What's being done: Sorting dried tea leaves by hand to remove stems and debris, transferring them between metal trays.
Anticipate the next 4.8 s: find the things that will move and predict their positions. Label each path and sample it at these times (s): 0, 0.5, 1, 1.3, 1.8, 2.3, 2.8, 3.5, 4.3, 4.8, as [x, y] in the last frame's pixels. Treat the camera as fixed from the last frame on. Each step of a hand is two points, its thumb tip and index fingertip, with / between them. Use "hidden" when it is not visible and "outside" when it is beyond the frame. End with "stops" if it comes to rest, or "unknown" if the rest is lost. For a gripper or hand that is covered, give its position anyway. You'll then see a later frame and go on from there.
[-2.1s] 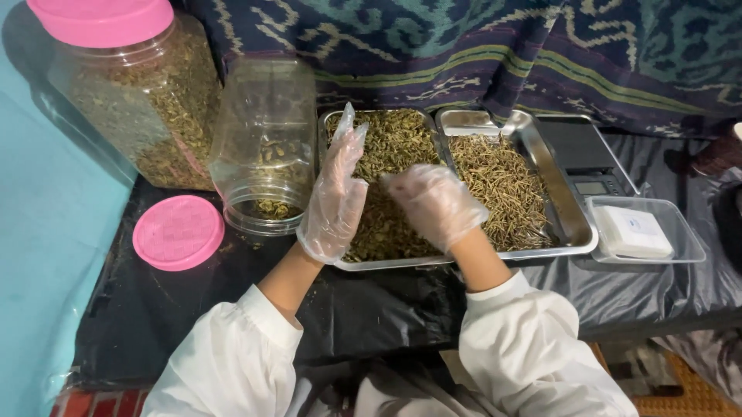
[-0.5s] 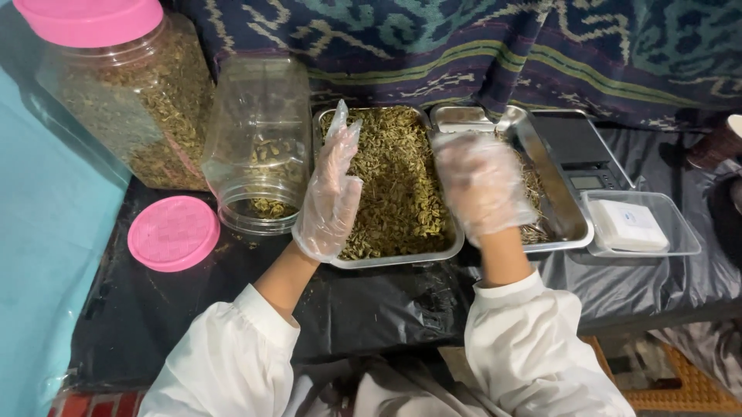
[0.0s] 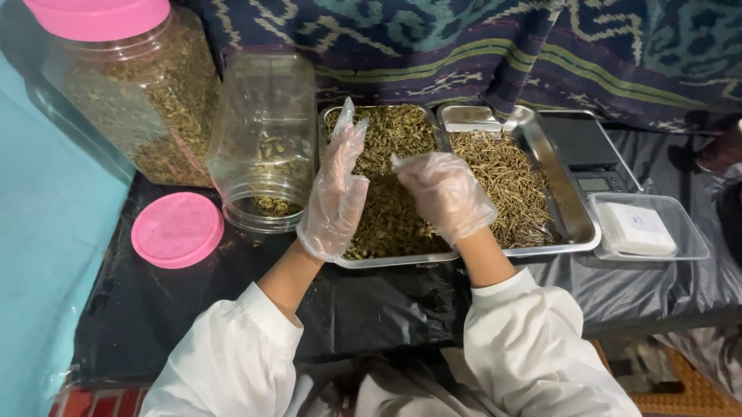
pinch of dried tea stems: hidden hidden hidden hidden hidden [419, 176] [421, 172] [423, 174] [519, 180] hidden
right hand: [397, 175]/[397, 171] [413, 177]/[400, 147] [428, 175]/[412, 162] [428, 185]/[413, 179] [413, 192]/[411, 197] [424, 191]/[423, 184] [431, 186]/[419, 172] [427, 184]/[420, 174] [517, 178]/[519, 172] [514, 189]/[514, 187]

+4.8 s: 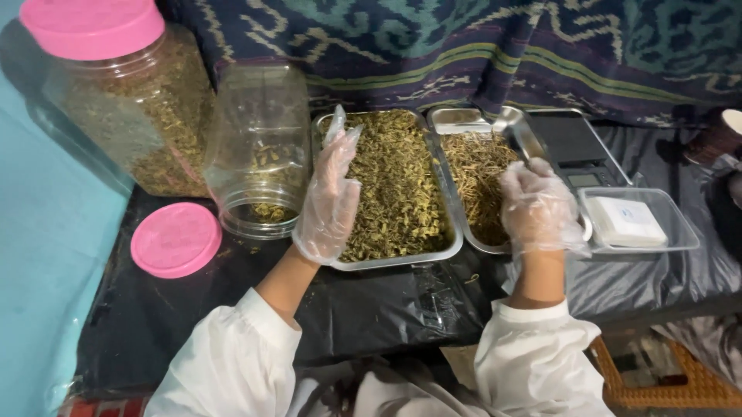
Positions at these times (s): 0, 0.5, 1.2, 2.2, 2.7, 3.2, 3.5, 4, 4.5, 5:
left hand: [356, 184]/[352, 137] [337, 193]/[324, 144] [353, 186]/[336, 131] [344, 188]/[332, 134] [345, 187]/[333, 134] [344, 184]/[334, 134] [346, 185]/[335, 133] [348, 188]/[337, 133] stops
right hand: [503, 190]/[504, 187] [387, 211]/[393, 175] [383, 217]/[367, 202] [404, 197]/[393, 191] [418, 164]/[428, 164] [434, 181]/[433, 181] [423, 205]/[420, 200] [402, 195]/[405, 191] [381, 181]/[391, 178] [414, 175]/[411, 174]

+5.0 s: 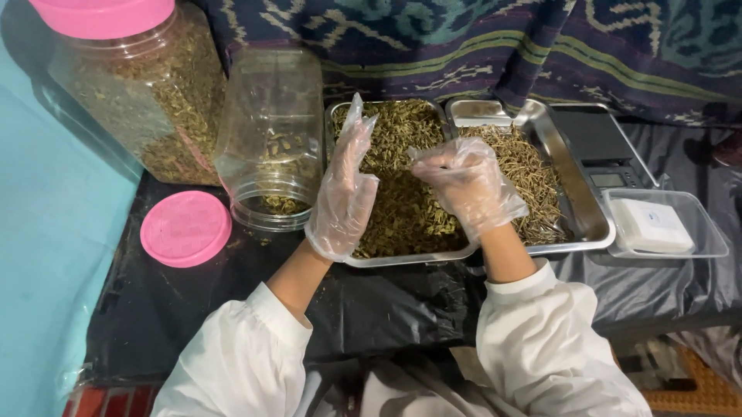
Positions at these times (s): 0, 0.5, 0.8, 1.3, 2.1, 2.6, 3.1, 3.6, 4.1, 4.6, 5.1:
right hand: [434, 162]/[432, 161] [491, 139]/[486, 140] [511, 146]/[514, 152] [460, 163]/[458, 168] [446, 171]/[432, 169] [442, 174]/[429, 171] [450, 163]/[418, 160] [440, 193]/[426, 183] [442, 185]/[430, 178] [431, 176]/[423, 166] [439, 175]/[428, 165]

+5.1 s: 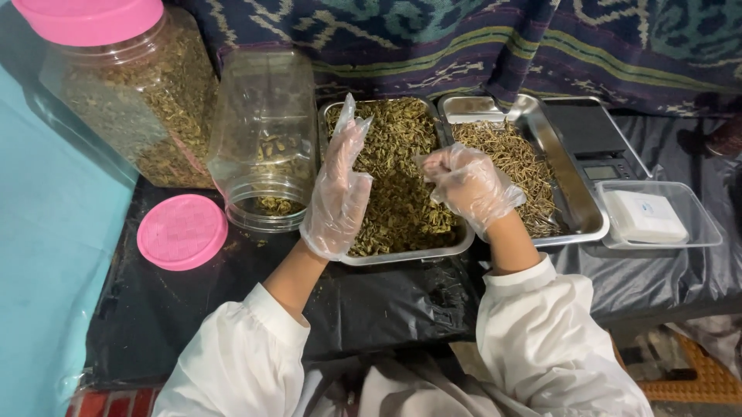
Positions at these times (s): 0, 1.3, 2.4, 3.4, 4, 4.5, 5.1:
right hand: [430, 174]/[419, 164] [493, 145]/[489, 144] [445, 181]/[422, 156] [445, 165]/[419, 157] [447, 180]/[430, 169] [442, 170]/[429, 162] [446, 166]/[425, 151]

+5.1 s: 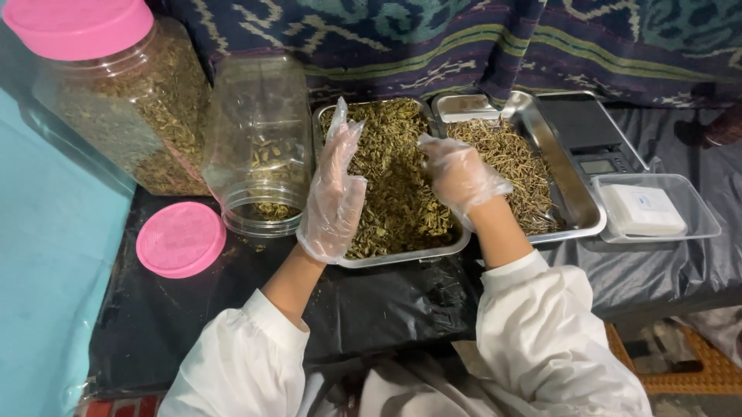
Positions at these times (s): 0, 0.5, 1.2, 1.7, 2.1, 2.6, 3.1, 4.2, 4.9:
right hand: [442, 165]/[421, 150] [438, 159]/[432, 157] [487, 141]/[510, 124] [435, 179]/[442, 164] [399, 164]/[402, 157] [420, 150]/[417, 151] [435, 204]/[437, 201] [437, 210]/[426, 201] [425, 191]/[420, 192]

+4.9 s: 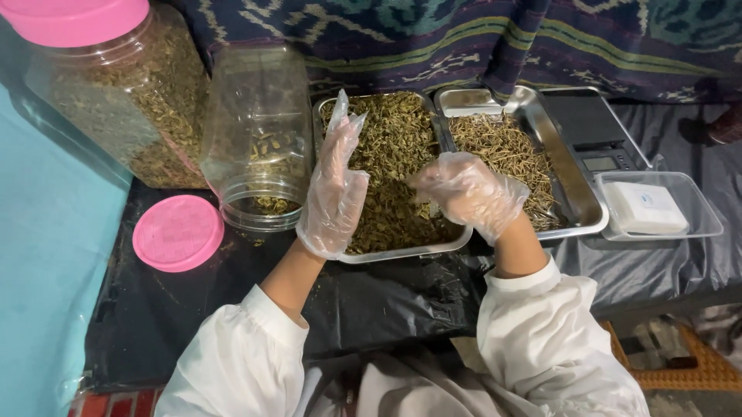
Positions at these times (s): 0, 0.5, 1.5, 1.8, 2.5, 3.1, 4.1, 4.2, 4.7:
right hand: [426, 187]/[421, 188] [442, 167]/[431, 153] [427, 210]/[389, 203] [428, 161]/[424, 155] [409, 163]/[412, 166] [434, 173]/[411, 150] [404, 169]/[389, 163] [394, 164]/[378, 160] [432, 132]/[414, 134]

